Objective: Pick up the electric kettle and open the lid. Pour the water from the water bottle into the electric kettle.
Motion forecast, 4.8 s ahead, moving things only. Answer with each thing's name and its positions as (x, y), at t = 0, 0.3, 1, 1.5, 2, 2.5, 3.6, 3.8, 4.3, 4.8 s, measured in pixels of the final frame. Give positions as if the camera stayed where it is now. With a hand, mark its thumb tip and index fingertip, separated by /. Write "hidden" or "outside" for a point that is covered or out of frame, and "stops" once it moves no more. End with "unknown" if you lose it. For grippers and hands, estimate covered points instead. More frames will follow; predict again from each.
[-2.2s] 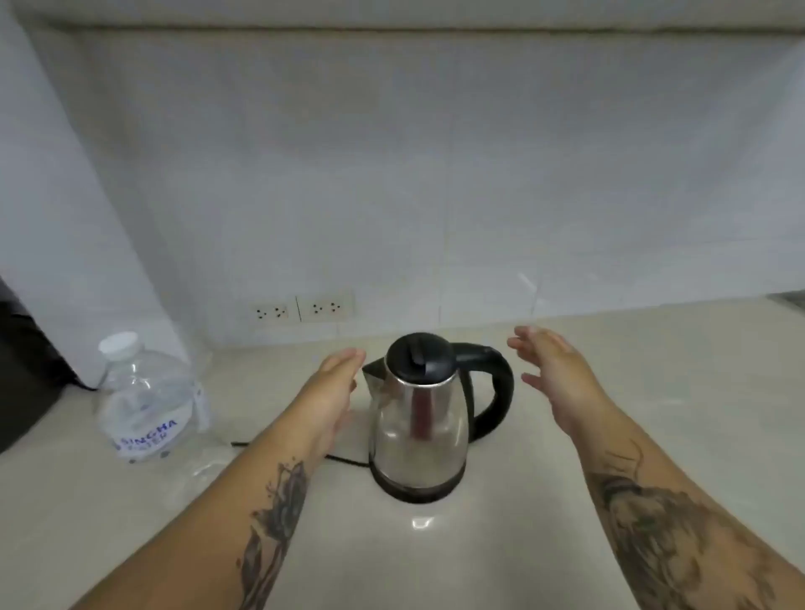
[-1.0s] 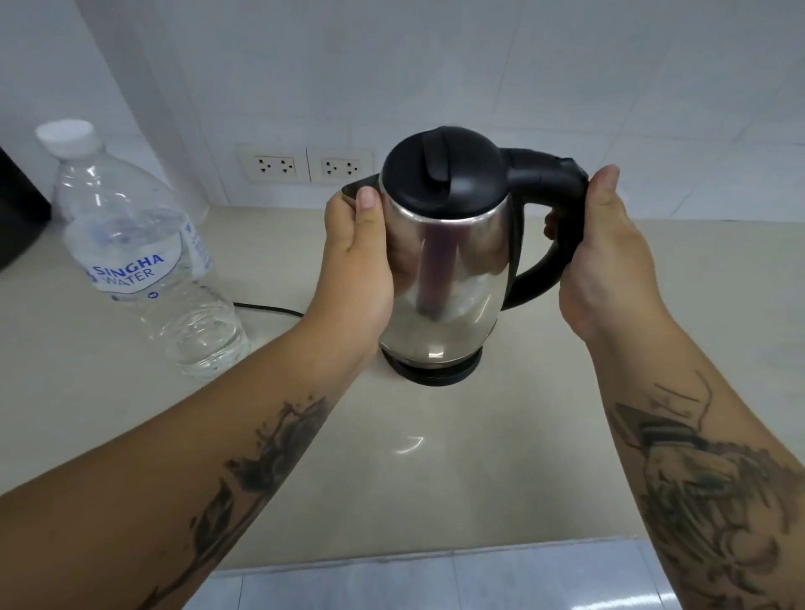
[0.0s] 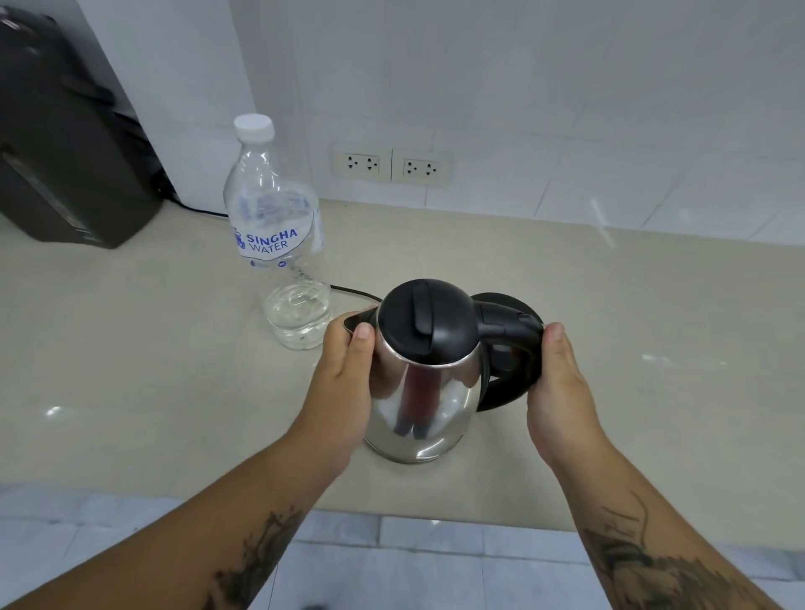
clear Singha water bottle: (278, 241) (278, 241) (278, 241) (278, 241) (278, 241) (286, 247) (277, 303) (276, 300) (250, 296) (230, 275)
white bottle cap: (253, 127) (253, 127) (253, 127) (253, 127) (253, 127) (248, 126) (421, 69) (562, 176) (577, 231) (579, 234)
left hand: (363, 325)/(383, 319) (361, 326)/(380, 320) (360, 327)/(379, 321) (360, 327)/(384, 317) (334, 314)/(364, 307) (297, 279)/(245, 237) (268, 352)/(276, 285) (250, 346)/(256, 278) (201, 321)/(227, 253) (182, 288)/(227, 220)
right hand: (549, 322)/(507, 328) (482, 277)/(491, 246) (443, 250)/(432, 260) (562, 322)/(582, 327) (717, 158)/(682, 147) (215, 99)/(246, 65) (416, 87)/(364, 47) (563, 182)/(536, 156) (582, 241)/(558, 211) (583, 242)/(560, 213)

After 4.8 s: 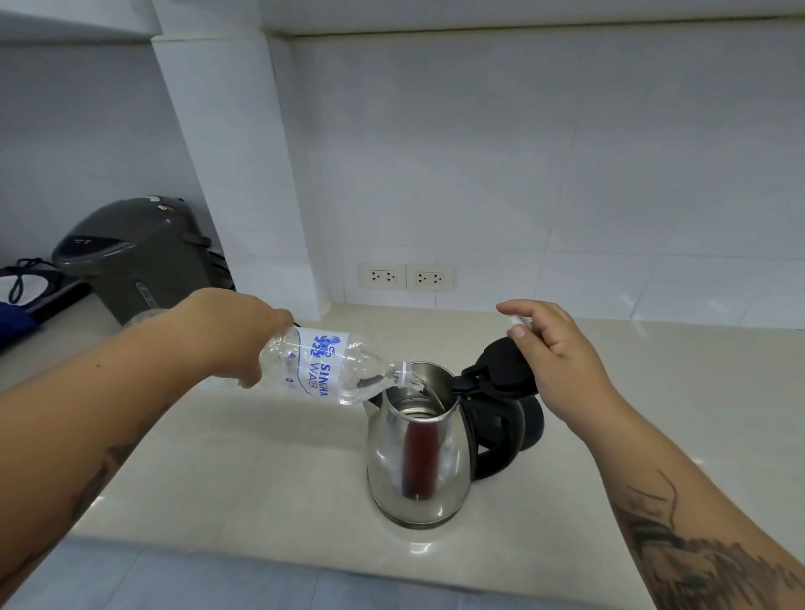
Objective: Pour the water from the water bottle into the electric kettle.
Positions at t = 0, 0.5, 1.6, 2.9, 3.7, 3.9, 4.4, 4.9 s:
clear Singha water bottle: (283, 356) (281, 352) (281, 351) (280, 349) (282, 348) (281, 347) (282, 348) (319, 361)
white bottle cap: (521, 322) (520, 321) (523, 321) (525, 323) (525, 323) (526, 322) (525, 323) (498, 303)
left hand: (253, 364)/(284, 320) (249, 353)/(283, 316) (250, 350)/(284, 314) (248, 354)/(284, 314) (249, 354)/(285, 315) (247, 356)/(285, 316) (249, 358)/(287, 317) (297, 400)/(315, 353)
right hand: (516, 326)/(495, 308) (518, 326)/(497, 307) (522, 326)/(502, 304) (521, 328)/(503, 306) (521, 329)/(503, 307) (522, 329)/(504, 306) (521, 330)/(503, 306) (495, 313)/(486, 280)

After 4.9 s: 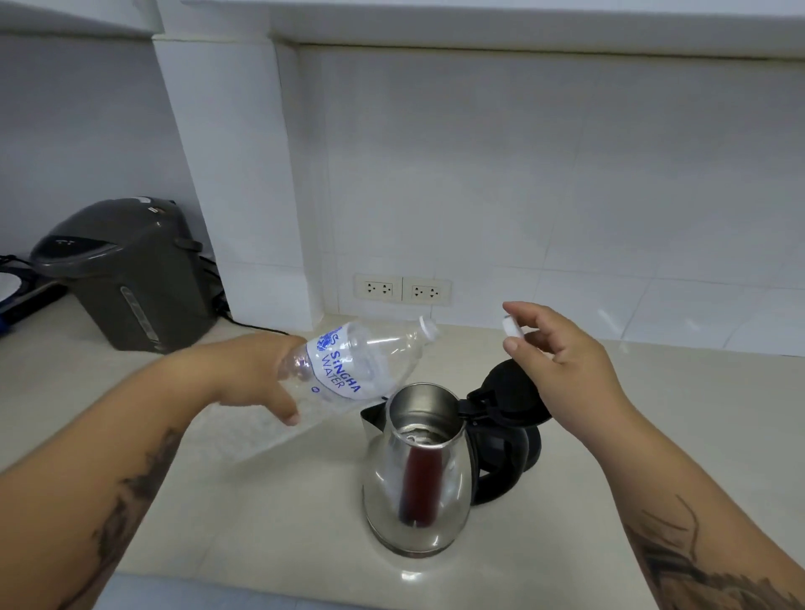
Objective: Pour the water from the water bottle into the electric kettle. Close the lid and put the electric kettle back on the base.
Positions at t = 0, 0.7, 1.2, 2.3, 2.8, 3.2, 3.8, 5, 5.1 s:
clear Singha water bottle: (321, 381) (333, 395) (325, 391) (311, 342) stops
white bottle cap: (512, 328) (424, 308) (402, 290) (309, 267) stops
left hand: (297, 422)/(316, 372) (324, 440)/(335, 384) (321, 431)/(324, 367) (324, 369)/(296, 335) (318, 414)/(310, 430) (366, 389)/(383, 399) (374, 401)/(394, 408) (365, 394)/(393, 401) (364, 392)/(401, 400)
right hand: (508, 338)/(499, 304) (405, 312)/(431, 324) (385, 289)/(398, 302) (317, 340)/(322, 314) (405, 251)/(417, 231) (576, 349)/(559, 342) (527, 378)/(519, 369) (509, 355)/(486, 374) (518, 385)/(484, 412)

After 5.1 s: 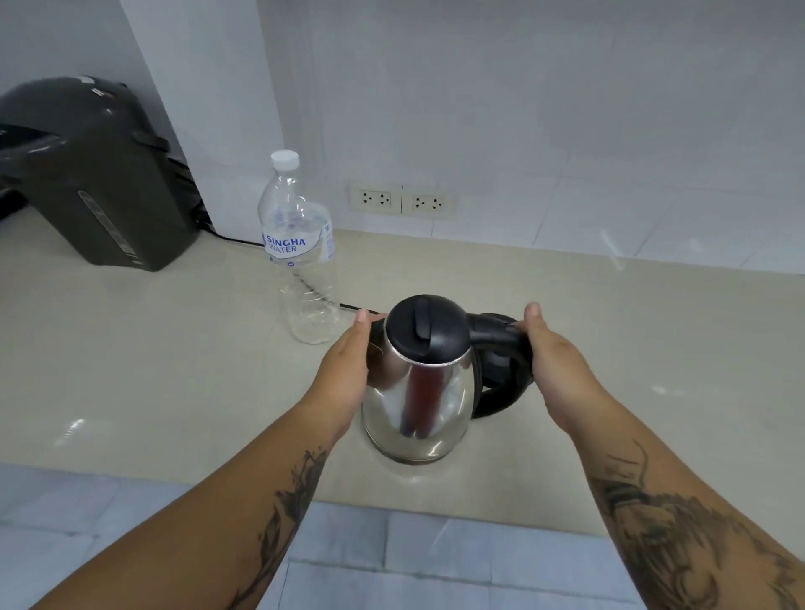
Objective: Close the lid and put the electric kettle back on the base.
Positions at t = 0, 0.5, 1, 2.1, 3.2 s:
steel electric kettle with black lid and handle: (423, 380) (428, 385) (510, 308) (517, 312) (523, 314)
left hand: (361, 310)/(402, 318) (369, 309)/(412, 324) (460, 228)/(500, 245) (480, 242)/(513, 247) (488, 233)/(498, 234)
right hand: (532, 303)/(492, 331) (554, 321)/(515, 350) (648, 248)/(602, 280) (633, 261)/(607, 267) (623, 264)/(604, 260)

